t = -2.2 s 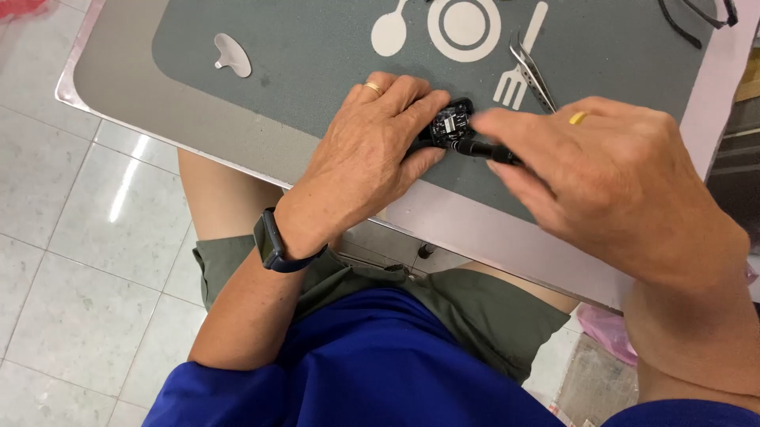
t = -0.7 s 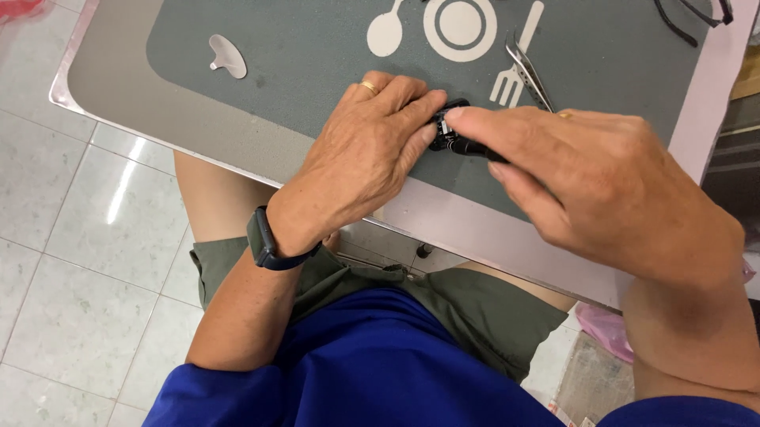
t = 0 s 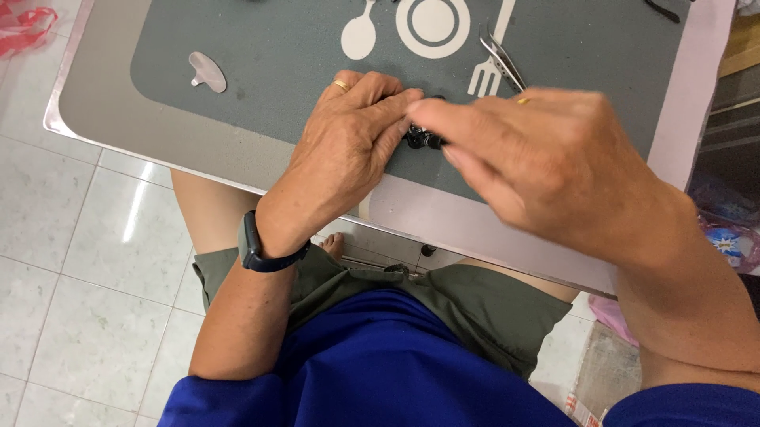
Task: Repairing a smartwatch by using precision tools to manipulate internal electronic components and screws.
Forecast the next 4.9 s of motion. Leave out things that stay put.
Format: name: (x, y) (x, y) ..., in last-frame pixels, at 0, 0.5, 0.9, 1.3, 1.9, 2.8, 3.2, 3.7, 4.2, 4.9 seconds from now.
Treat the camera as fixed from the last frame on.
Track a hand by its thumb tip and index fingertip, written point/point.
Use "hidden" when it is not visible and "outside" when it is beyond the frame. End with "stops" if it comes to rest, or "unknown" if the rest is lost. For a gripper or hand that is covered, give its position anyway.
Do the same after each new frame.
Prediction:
opened black smartwatch: (420, 128) (422, 124) (417, 128) (422, 116) (422, 120) (423, 125) (414, 115) (423, 121) (425, 105) (426, 111)
right hand: (449, 130)/(427, 114) (434, 133)/(440, 118) (445, 132)/(421, 120) (450, 150)/(401, 152) (458, 139)/(401, 132) (445, 126)/(429, 106) (459, 138)/(413, 125) (434, 136)/(443, 121) (449, 134)/(403, 132) (450, 143)/(402, 139)

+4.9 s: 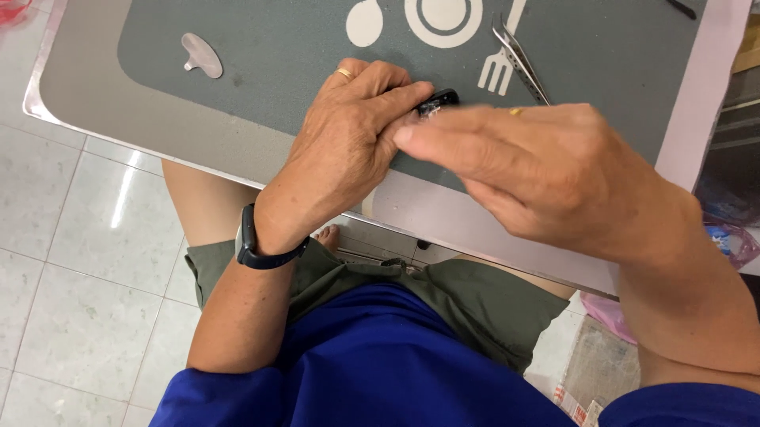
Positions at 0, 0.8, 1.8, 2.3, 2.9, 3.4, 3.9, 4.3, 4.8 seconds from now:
opened black smartwatch: (436, 106) (428, 120) (427, 122) (442, 97) (430, 122) (439, 108) (425, 134) (444, 93) (428, 122)
right hand: (462, 141)/(414, 136) (434, 132)/(444, 119) (440, 134)/(444, 121) (463, 143)/(415, 120) (458, 120)/(449, 117) (457, 146)/(426, 134) (476, 142)/(423, 107) (458, 152)/(414, 125) (447, 130)/(441, 117)

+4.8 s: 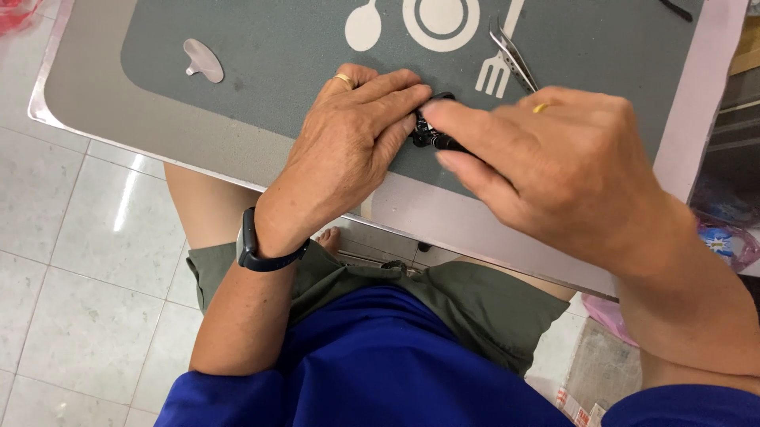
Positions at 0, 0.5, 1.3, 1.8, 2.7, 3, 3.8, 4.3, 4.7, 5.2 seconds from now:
opened black smartwatch: (426, 123) (425, 125) (436, 103) (431, 120) (424, 129) (431, 121) (428, 121) stops
black precision screwdriver: (450, 142) (448, 139) (443, 146) (441, 147) (452, 145) (486, 155) (449, 153) (437, 150) (440, 151) (450, 150)
right hand: (444, 131)/(439, 118) (443, 139)/(436, 111) (467, 132)/(428, 119) (426, 161)/(473, 173) (475, 150)/(434, 108) (455, 161)/(450, 84) (436, 155)/(493, 182) (460, 144)/(445, 148) (456, 143)/(426, 133) (459, 145)/(416, 139)

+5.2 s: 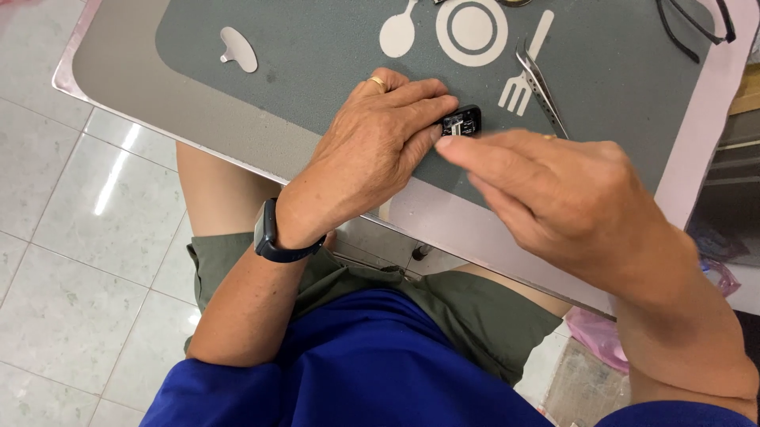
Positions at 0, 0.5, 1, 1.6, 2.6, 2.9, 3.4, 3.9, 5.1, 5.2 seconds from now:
opened black smartwatch: (457, 125) (453, 129) (455, 131) (452, 129) (459, 124) (458, 114) (454, 127) (447, 144) (458, 129) (454, 127)
black precision screwdriver: (480, 159) (488, 158) (495, 167) (470, 153) (470, 154) (470, 154) (472, 145) hidden (482, 144) (474, 144)
right hand: (488, 155)/(452, 145) (467, 146)/(470, 132) (511, 159)/(475, 114) (478, 140)/(471, 140) (483, 153)/(455, 144) (485, 156)/(462, 124) (465, 148)/(470, 131) (495, 150)/(457, 133) (480, 144)/(480, 119) (478, 139)/(474, 123)

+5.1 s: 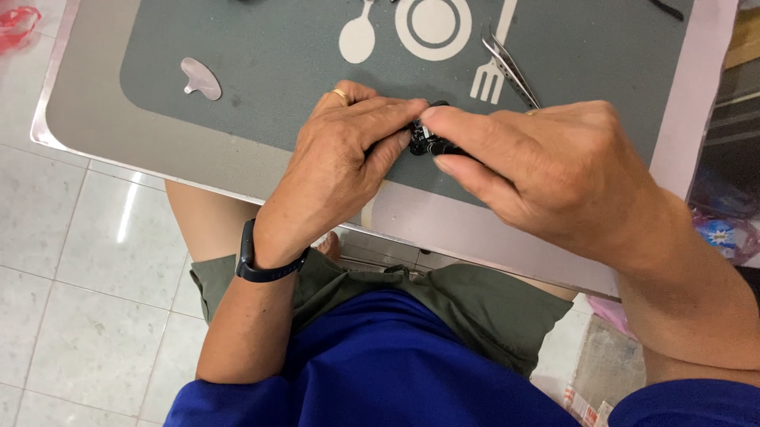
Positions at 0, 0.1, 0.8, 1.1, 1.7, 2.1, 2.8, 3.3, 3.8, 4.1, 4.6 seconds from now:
black precision screwdriver: (446, 147) (437, 149) (441, 159) (436, 155) (442, 154) hidden hidden (443, 153) (469, 157) (483, 160) (453, 160)
left hand: (410, 131)/(427, 102) (408, 129)/(426, 100) (390, 126)/(423, 103) (382, 134)/(425, 103) (377, 136)/(426, 101) (387, 131)/(422, 101) stops
right hand: (445, 146)/(439, 122) (441, 142)/(434, 128) (454, 149)/(432, 142) (446, 144)/(433, 138) (462, 152)/(432, 134) (480, 156)/(421, 152) (463, 161)/(408, 163) (442, 148)/(439, 136) (468, 141)/(408, 139) (445, 130)/(457, 125) (472, 152)/(458, 151)

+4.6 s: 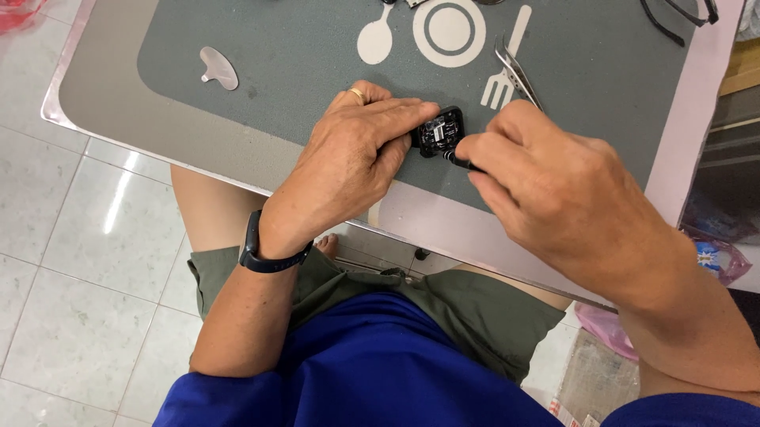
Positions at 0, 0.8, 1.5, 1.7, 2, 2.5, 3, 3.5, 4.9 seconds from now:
black precision screwdriver: (465, 163) (517, 133) (542, 123) (529, 124) (545, 118) (490, 153) (482, 154) hidden (453, 146)
left hand: (401, 131)/(437, 105) (425, 178)/(441, 107) (443, 173)/(446, 105) (439, 172)/(443, 102) (435, 164)/(455, 110) (432, 157)/(460, 115) (435, 157)/(455, 118) (431, 147)/(450, 108) (447, 152)/(450, 106)
right hand: (483, 156)/(470, 154) (485, 111)/(496, 67) (515, 103)/(515, 60) (508, 120)/(498, 65) (538, 104)/(520, 77) (486, 120)/(475, 121) (472, 126)/(461, 120) (469, 137)/(435, 145) (464, 136)/(463, 122)

